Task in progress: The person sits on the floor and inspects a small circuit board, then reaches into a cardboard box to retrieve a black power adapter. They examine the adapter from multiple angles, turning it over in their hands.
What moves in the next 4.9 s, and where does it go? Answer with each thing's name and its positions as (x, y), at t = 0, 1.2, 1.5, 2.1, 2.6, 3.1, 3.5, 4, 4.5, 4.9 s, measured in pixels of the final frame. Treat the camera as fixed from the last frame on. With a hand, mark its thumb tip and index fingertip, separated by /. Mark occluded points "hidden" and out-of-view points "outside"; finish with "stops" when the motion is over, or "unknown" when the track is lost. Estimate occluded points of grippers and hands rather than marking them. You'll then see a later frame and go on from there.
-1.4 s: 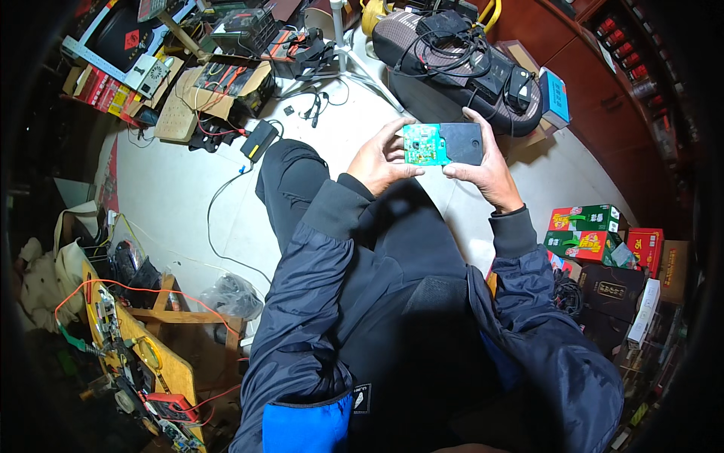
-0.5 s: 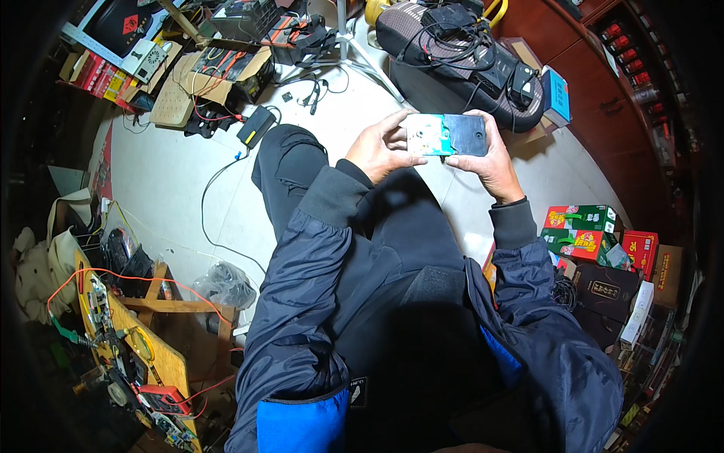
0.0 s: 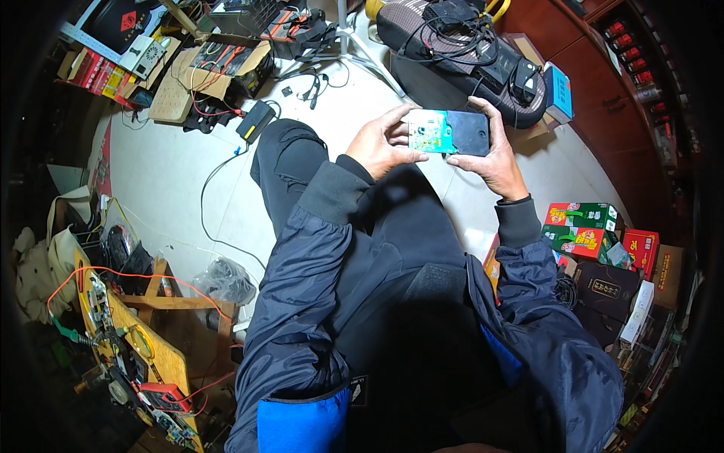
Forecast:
right hand: (449, 163)/(471, 100) (450, 165)/(464, 115) stops

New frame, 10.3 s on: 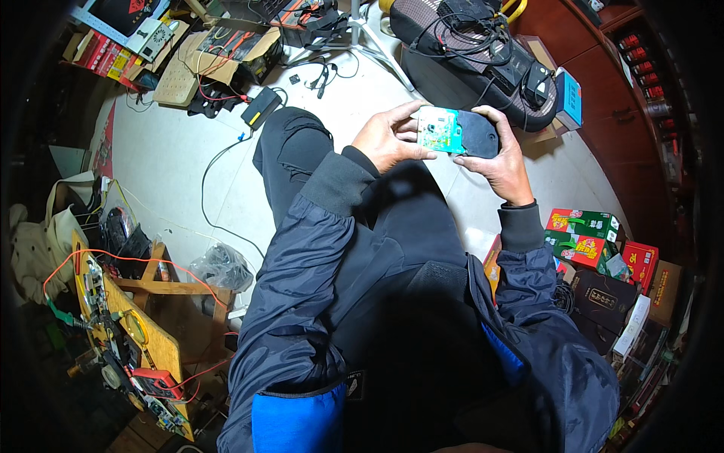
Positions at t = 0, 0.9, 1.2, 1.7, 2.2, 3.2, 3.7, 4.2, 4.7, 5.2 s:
right hand: (458, 161)/(474, 114) (458, 161)/(475, 114) (458, 161)/(475, 114) (454, 159)/(487, 93) (483, 119)/(466, 113) (482, 120)/(468, 120) stops

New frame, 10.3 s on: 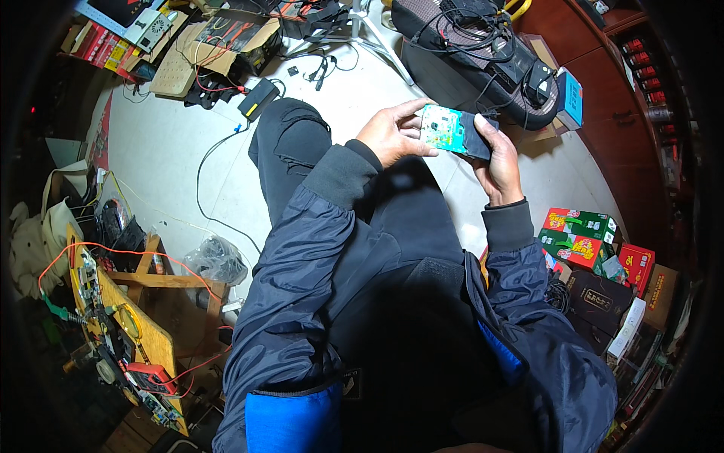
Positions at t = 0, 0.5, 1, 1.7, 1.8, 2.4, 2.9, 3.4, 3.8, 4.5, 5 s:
green circuit board with black half casing: (458, 131) (458, 132) (458, 133) (425, 97) (415, 99) (332, 127) (289, 138) (202, 313) (253, 398) (253, 386) (253, 386)
left hand: (436, 156)/(434, 104) (436, 155)/(433, 105) (435, 156)/(433, 105) (394, 114)/(394, 93) (382, 112)/(386, 98) (286, 126)/(302, 134) (270, 156)/(277, 155) (226, 314)/(218, 301) (255, 390)/(259, 384) (274, 411)/(269, 404) (335, 389)/(329, 389)
right hand: (483, 118)/(466, 117) (483, 118)/(466, 117) (482, 119)/(464, 118) (455, 122)/(453, 85) (446, 118)/(442, 85) (368, 104)/(346, 118) (322, 109)/(296, 130) (228, 253)/(226, 269) (237, 303)/(232, 298) (219, 324)/(225, 318) (282, 384)/(279, 378)

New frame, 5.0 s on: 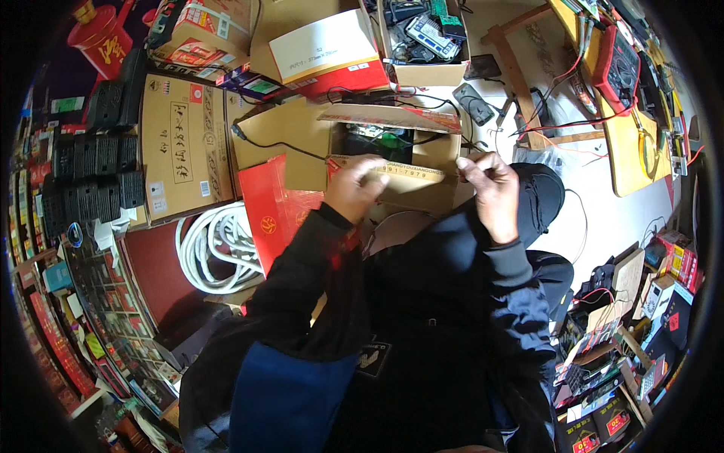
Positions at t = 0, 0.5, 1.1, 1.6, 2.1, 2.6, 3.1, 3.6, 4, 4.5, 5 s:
brown cardboard box with flaps: (390, 153) (390, 152) (380, 158) (382, 155) (384, 151) (390, 151) (386, 157) (410, 161) (416, 163) (418, 154) (417, 154)
black power adapter: hidden hidden (366, 160) (366, 160) (366, 160) (366, 160) (366, 160) (366, 160) (387, 162) (401, 155) (412, 131)
left hand: (383, 179)/(384, 163) (422, 191)/(428, 169) (413, 218)/(417, 211) (393, 207)/(395, 198) (389, 209)/(388, 196) (388, 203)/(390, 196) (424, 191)/(425, 188) (427, 196)/(439, 181) (384, 169)/(383, 141) (395, 171)/(389, 144) (415, 148)/(410, 120)
right hand: (462, 163)/(473, 178) (484, 185)/(482, 185) (494, 189)/(489, 188) (498, 185)/(493, 186) (502, 182)/(497, 184) (503, 190)/(500, 191) (429, 185)/(432, 167) (482, 165)/(488, 157) (486, 180)/(499, 169) (488, 178)/(498, 171) (490, 170)/(496, 165)

